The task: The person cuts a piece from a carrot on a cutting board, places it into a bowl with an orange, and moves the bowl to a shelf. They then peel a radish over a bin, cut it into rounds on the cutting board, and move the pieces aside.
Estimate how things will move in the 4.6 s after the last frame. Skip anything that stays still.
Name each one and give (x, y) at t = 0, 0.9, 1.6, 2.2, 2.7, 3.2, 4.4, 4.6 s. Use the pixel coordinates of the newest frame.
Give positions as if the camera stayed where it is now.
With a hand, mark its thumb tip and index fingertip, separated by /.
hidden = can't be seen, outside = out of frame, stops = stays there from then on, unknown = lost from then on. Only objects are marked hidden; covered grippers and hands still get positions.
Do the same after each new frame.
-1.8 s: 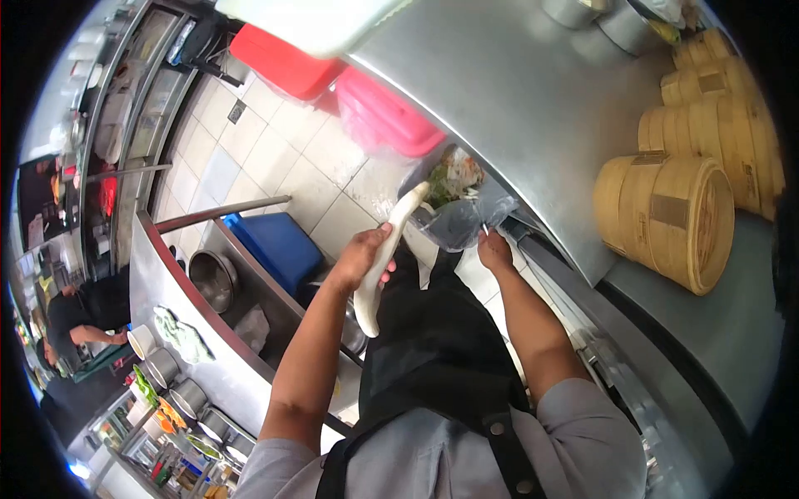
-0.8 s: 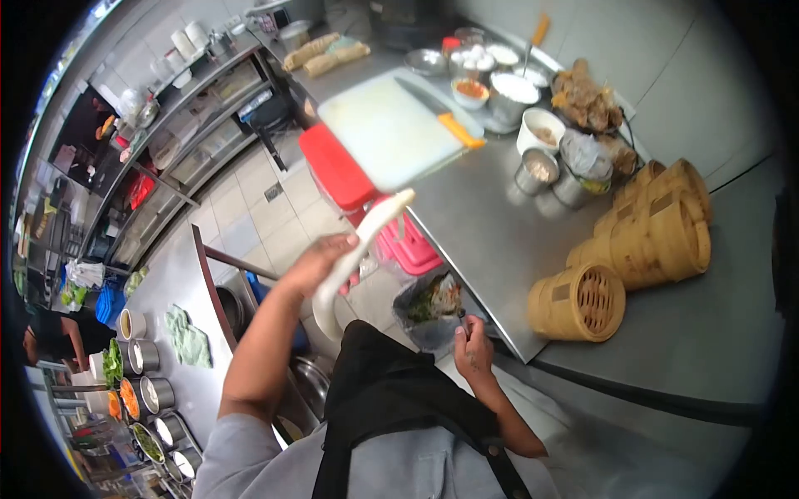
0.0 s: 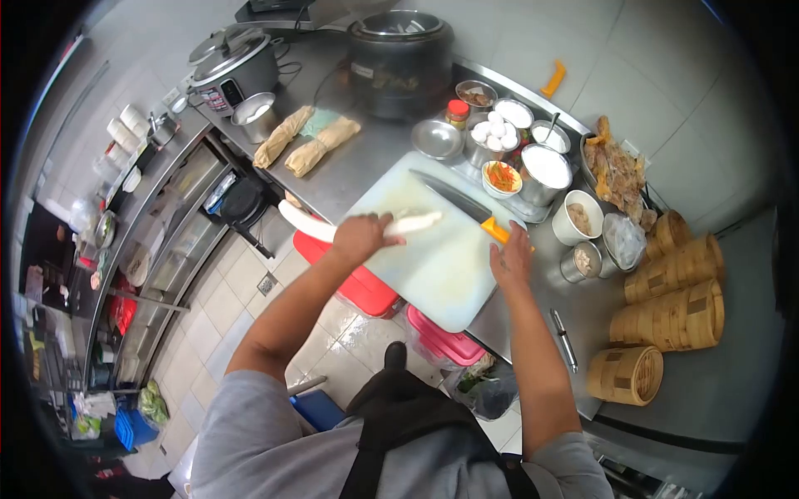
long peeled white radish: (356, 232) (361, 257) (373, 248) (322, 267) (384, 238) (434, 254) (417, 206) (420, 206)
chef's knife with orange handle: (472, 208) (450, 269) (468, 258) (461, 221) (461, 221) (461, 221) (444, 263) (447, 259)
small white radish tip: hidden hidden (419, 235) (472, 320) (509, 385) hidden hidden hidden
left hand: (402, 236)/(385, 217) (393, 243)/(377, 242) (392, 248)/(374, 242) (334, 242)/(341, 250) (406, 251)/(399, 241) (446, 267)/(441, 249) (413, 209)/(425, 199) (414, 210)/(426, 199)
right hand: (497, 242)/(514, 221) (466, 302)/(480, 299) (476, 295)/(487, 297) (404, 228)/(418, 217) (516, 373)/(510, 369) (510, 356)/(524, 349) (443, 290)/(452, 291) (449, 288)/(454, 288)

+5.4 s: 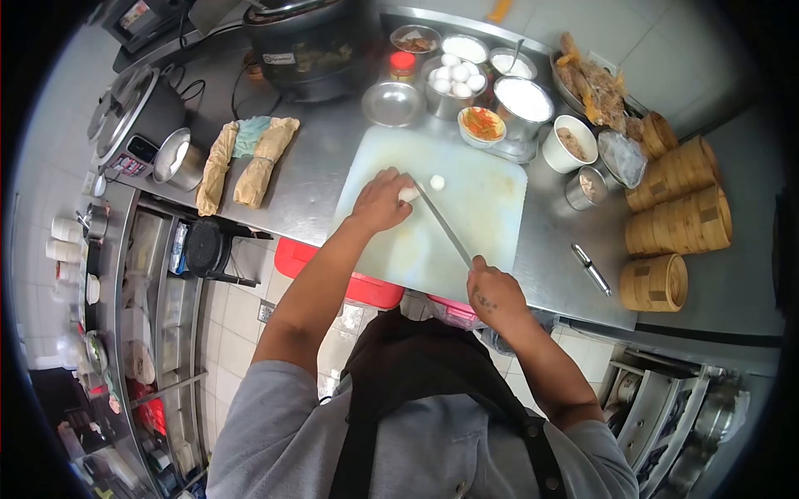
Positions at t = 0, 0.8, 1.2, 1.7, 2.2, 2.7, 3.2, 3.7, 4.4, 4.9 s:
long peeled white radish: (406, 195) (397, 199) (397, 200) (390, 204) (389, 204) (389, 202) (391, 202) (386, 204) (383, 206) (389, 201)
chef's knife with orange handle: (452, 235) (443, 233) (436, 231) (438, 234) (434, 243) (444, 224) (437, 245) (435, 237) (427, 243) (449, 226)
left hand: (402, 199)/(408, 184) (394, 203)/(400, 186) (393, 204)/(398, 187) (386, 210)/(391, 191) (387, 211)/(392, 190) (386, 211)/(386, 192) (389, 208)/(393, 188) (383, 212)/(387, 191) stops
right hand: (474, 272)/(480, 273) (468, 267)/(474, 267) (455, 262)/(458, 261) (460, 269)/(467, 270) (450, 274)/(454, 269) (460, 258)/(466, 259) (455, 279)/(461, 278) (451, 265)/(457, 265) (442, 278)/(448, 280) (464, 260)/(471, 262)

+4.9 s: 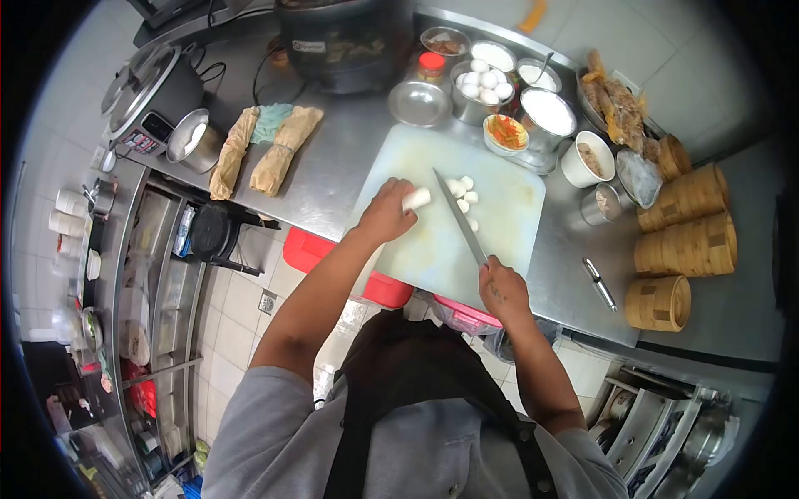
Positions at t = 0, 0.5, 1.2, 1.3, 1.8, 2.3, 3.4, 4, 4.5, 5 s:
long peeled white radish: (412, 201) (413, 201) (409, 203) (408, 204) (406, 205) (401, 209) (395, 206) stops
chef's knife with orange handle: (467, 231) (453, 240) (455, 232) (449, 235) (449, 246) (448, 232) (448, 234) (439, 244) (434, 246) (445, 235)
left hand: (408, 210)/(409, 188) (411, 208)/(416, 187) (406, 211)/(409, 192) (406, 211)/(410, 192) (405, 211)/(410, 192) (396, 223)/(397, 198) (389, 218)/(390, 194) (387, 219)/(388, 194) (389, 218)/(393, 193) (386, 225)/(385, 200)
right hand: (482, 266)/(488, 268) (473, 282)/(479, 283) (469, 265)/(476, 269) (468, 271)/(475, 274) (467, 282)/(474, 280) (464, 264)/(471, 267) (464, 265)/(471, 269) (463, 278)/(471, 282) (454, 279)/(463, 280) (462, 263)/(468, 267)

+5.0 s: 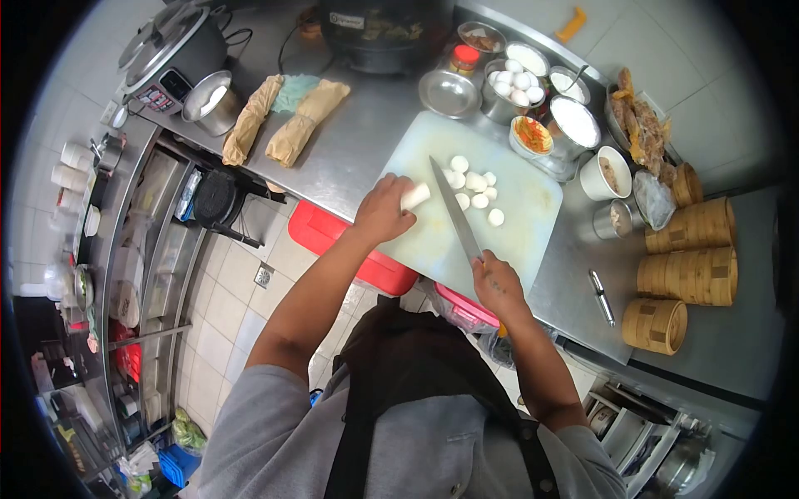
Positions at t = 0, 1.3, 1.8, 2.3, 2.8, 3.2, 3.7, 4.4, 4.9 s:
long peeled white radish: (413, 196) (411, 196) (412, 198) (411, 205) (409, 206) (403, 211) (420, 201) (413, 203) (414, 205)
chef's knife with orange handle: (463, 227) (454, 239) (445, 230) (454, 226) (452, 250) (449, 235) (452, 233) (457, 249) (444, 236)
left hand: (405, 209)/(407, 184) (409, 201)/(409, 186) (408, 205)/(411, 184) (402, 214)/(407, 191) (405, 215)/(411, 192) (395, 221)/(398, 198) (423, 203)/(433, 182) (410, 209)/(412, 191) (410, 213)/(421, 187)
right hand: (477, 258)/(482, 263) (478, 279)/(486, 282) (465, 261)/(472, 262) (473, 262)/(480, 266) (474, 288)/(481, 292) (467, 261)/(472, 263) (472, 264)/(480, 268) (480, 284)/(488, 290) (462, 269)/(469, 271)

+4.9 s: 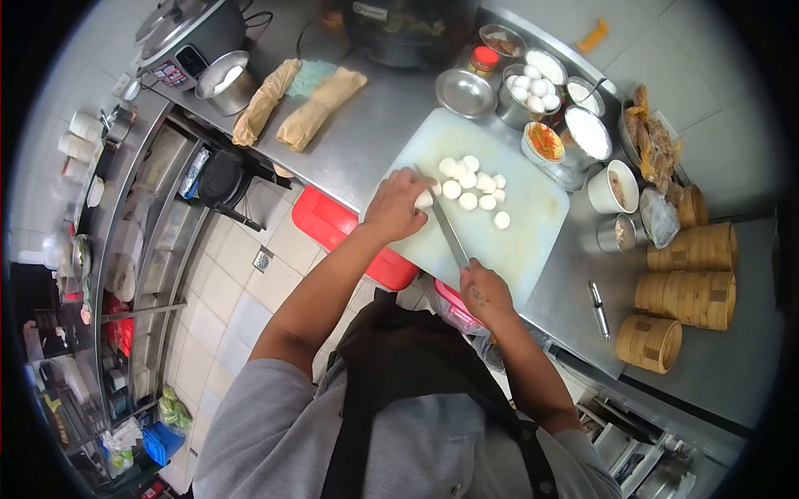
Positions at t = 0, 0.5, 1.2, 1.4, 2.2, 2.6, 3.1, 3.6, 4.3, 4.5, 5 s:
long peeled white radish: (422, 200) (411, 202) (407, 206) (417, 200) (414, 200) (411, 202) (407, 207) stops
left hand: (417, 207)/(431, 183) (402, 208)/(411, 185) (402, 215)/(406, 193) (409, 211)/(412, 189) (412, 206)/(416, 187) (406, 209)/(410, 190) (404, 212)/(407, 193) (399, 215)/(401, 194) (400, 217)/(402, 198) (406, 215)/(412, 194) (393, 210)/(396, 190)
right hand: (465, 268)/(471, 271) (472, 277)/(480, 281) (461, 265)/(467, 267) (465, 259)/(472, 264) (476, 284)/(483, 289) (463, 262)/(470, 265) (466, 281)/(475, 286) (453, 264)/(461, 266) (463, 266)/(471, 271) (461, 271)/(469, 275) (468, 275)/(476, 281)

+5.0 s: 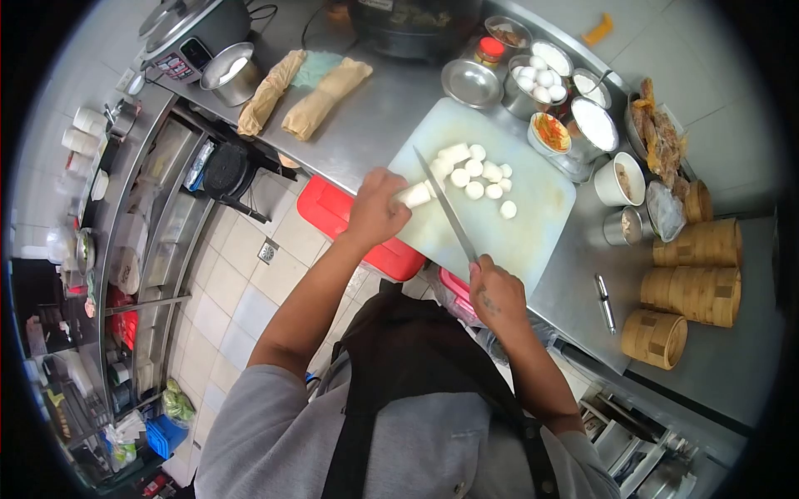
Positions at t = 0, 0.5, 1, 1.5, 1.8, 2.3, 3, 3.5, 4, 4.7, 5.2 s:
long peeled white radish: (412, 196) (410, 198) (414, 195) (402, 202) (402, 202) (399, 203) (396, 202) (394, 206) (385, 205) stops
chef's knife with orange handle: (456, 225) (451, 241) (442, 231) (442, 237) (444, 244) (437, 234) (438, 235) (436, 242) (429, 234) (429, 240) (426, 245)
left hand: (399, 197)/(402, 176) (408, 202)/(411, 187) (413, 202)/(424, 179) (398, 205)/(400, 189) (401, 205)/(403, 192) (396, 212)/(398, 194) (392, 205)/(389, 185) (395, 209)/(394, 195) (387, 208)/(382, 199) (390, 214)/(385, 201) (391, 216)/(385, 202)
right hand: (475, 263)/(483, 269) (474, 281)/(481, 285) (459, 263)/(467, 267) (468, 275)/(476, 281) (468, 283)/(478, 286) (456, 265)/(465, 270) (460, 269)/(472, 274) (464, 279)/(471, 282) (451, 263)/(460, 268) (452, 270)/(463, 274) (453, 282)/(458, 282)

